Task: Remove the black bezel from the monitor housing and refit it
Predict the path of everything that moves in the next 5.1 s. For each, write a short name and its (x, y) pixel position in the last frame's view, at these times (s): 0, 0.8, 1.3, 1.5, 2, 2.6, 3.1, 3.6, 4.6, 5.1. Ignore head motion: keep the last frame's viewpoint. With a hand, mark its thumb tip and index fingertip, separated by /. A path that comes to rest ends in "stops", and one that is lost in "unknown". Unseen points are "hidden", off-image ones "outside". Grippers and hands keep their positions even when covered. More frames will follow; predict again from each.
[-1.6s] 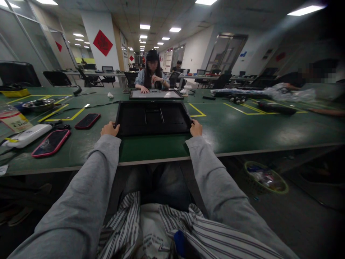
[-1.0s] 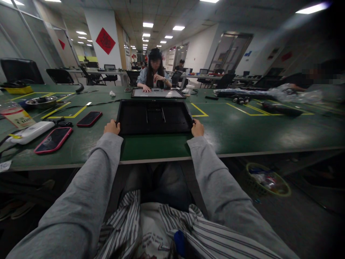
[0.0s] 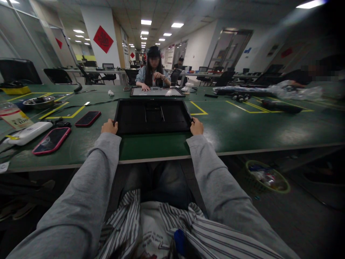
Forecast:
right hand: (192, 123)/(192, 118) (193, 122)/(192, 118) (214, 125)/(217, 119) (207, 121)/(205, 117) (192, 123)/(193, 120) (192, 124)/(192, 120) (194, 122)/(196, 119) (157, 120)/(158, 118) (157, 123)/(155, 120) (157, 123)/(155, 121)

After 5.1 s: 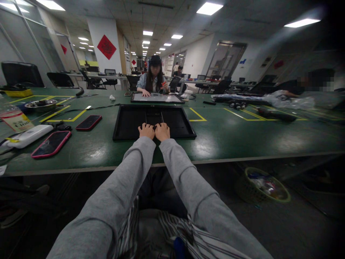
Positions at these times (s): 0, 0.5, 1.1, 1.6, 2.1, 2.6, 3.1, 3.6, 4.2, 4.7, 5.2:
left hand: (153, 129)/(155, 126) (153, 129)/(154, 128) (152, 129)/(152, 125) (152, 128)/(152, 126) (152, 128)/(150, 123) (152, 128)/(151, 124) (153, 128)/(152, 126) (153, 127)/(149, 117) (154, 126)/(153, 116) stops
right hand: (157, 128)/(156, 126) (157, 128)/(155, 127) (157, 128)/(156, 124) (157, 128)/(159, 121) (158, 128)/(161, 122) (157, 128)/(160, 125) (157, 128)/(160, 124) (157, 127)/(161, 116) (157, 126)/(159, 115) (156, 126)/(157, 115) (156, 126)/(156, 115)

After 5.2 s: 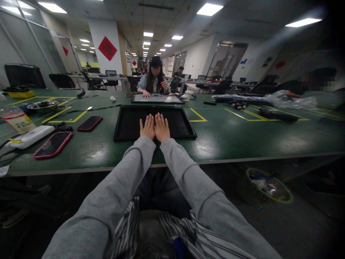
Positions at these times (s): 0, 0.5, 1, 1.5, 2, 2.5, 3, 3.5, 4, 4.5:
black rectangular bezel frame: (154, 123) (154, 123) (154, 123) (154, 123) (154, 123) (154, 123) (155, 123) (178, 121) (195, 120) (222, 121)
black monitor back housing: (154, 123) (154, 123) (154, 123) (154, 123) (154, 123) (154, 123) (155, 123) (178, 121) (195, 120) (222, 121)
left hand: (154, 126)/(154, 116) (155, 127)/(158, 117) (152, 128)/(154, 117) (122, 126)/(116, 120) (122, 126)/(117, 121) (120, 127)/(117, 124) (119, 127)/(117, 127) (146, 123)/(146, 125) (140, 128)/(141, 127) (141, 128)/(141, 128)
right hand: (156, 127)/(156, 116) (157, 127)/(158, 116) (158, 127)/(158, 116) (158, 125)/(156, 119) (156, 126)/(154, 124) (179, 123)/(180, 119) (193, 131)/(192, 126) (179, 125)/(180, 120) (167, 132)/(164, 123) (197, 130)/(195, 123)

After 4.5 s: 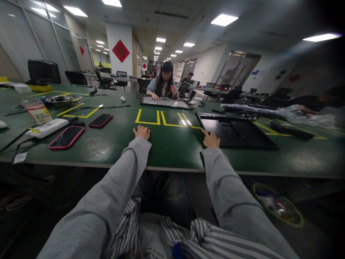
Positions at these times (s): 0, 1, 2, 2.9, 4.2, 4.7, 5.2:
black rectangular bezel frame: (233, 131) (214, 109) (165, 126) (163, 128) (162, 124) (164, 121) (164, 122)
left hand: (149, 130)/(149, 129) (143, 124)/(143, 123) (144, 131)/(139, 124) (133, 125)/(134, 122) (148, 140)/(148, 129) (141, 129)/(137, 128) (144, 127)/(140, 125)
right hand: (205, 137)/(203, 130) (199, 131)/(202, 132) (171, 142)/(172, 144) (181, 135)/(178, 135) (175, 134)/(175, 131) (189, 132)/(191, 129) (193, 132)/(196, 129)

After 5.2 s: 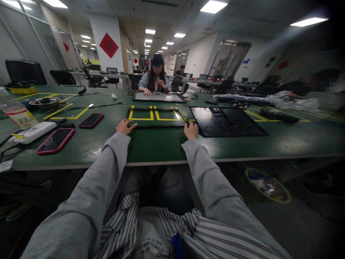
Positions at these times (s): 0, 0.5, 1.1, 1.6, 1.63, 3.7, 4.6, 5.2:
left hand: (136, 124)/(133, 123) (138, 129)/(134, 127) (138, 129)/(133, 124) (138, 128)/(134, 127) (138, 127)/(134, 127) (140, 131)/(139, 127) stops

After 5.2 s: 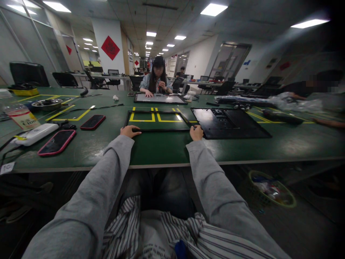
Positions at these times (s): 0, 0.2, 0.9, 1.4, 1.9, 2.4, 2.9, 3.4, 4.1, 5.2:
black rectangular bezel frame: (158, 121) (158, 121) (159, 119) (152, 103) (153, 102) (155, 98) (158, 102) (169, 118) (169, 120) (156, 118)
black monitor back housing: (227, 123) (227, 123) (227, 123) (225, 123) (224, 123) (182, 123) (169, 121) (169, 121) (169, 121) (156, 119)
left hand: (141, 133)/(139, 129) (141, 133)/(139, 129) (139, 131)/(136, 128) (133, 123)/(130, 121) (133, 124)/(131, 122) (134, 121)/(132, 120) (138, 124)/(135, 121) (148, 132)/(144, 129) (138, 124)/(138, 122) (122, 126)/(122, 126)
right hand: (192, 127)/(194, 127) (192, 127)/(194, 127) (200, 122)/(198, 122) (200, 129)/(202, 126) (196, 132)/(194, 126) (144, 127)/(144, 122) (210, 110)/(198, 114) unknown

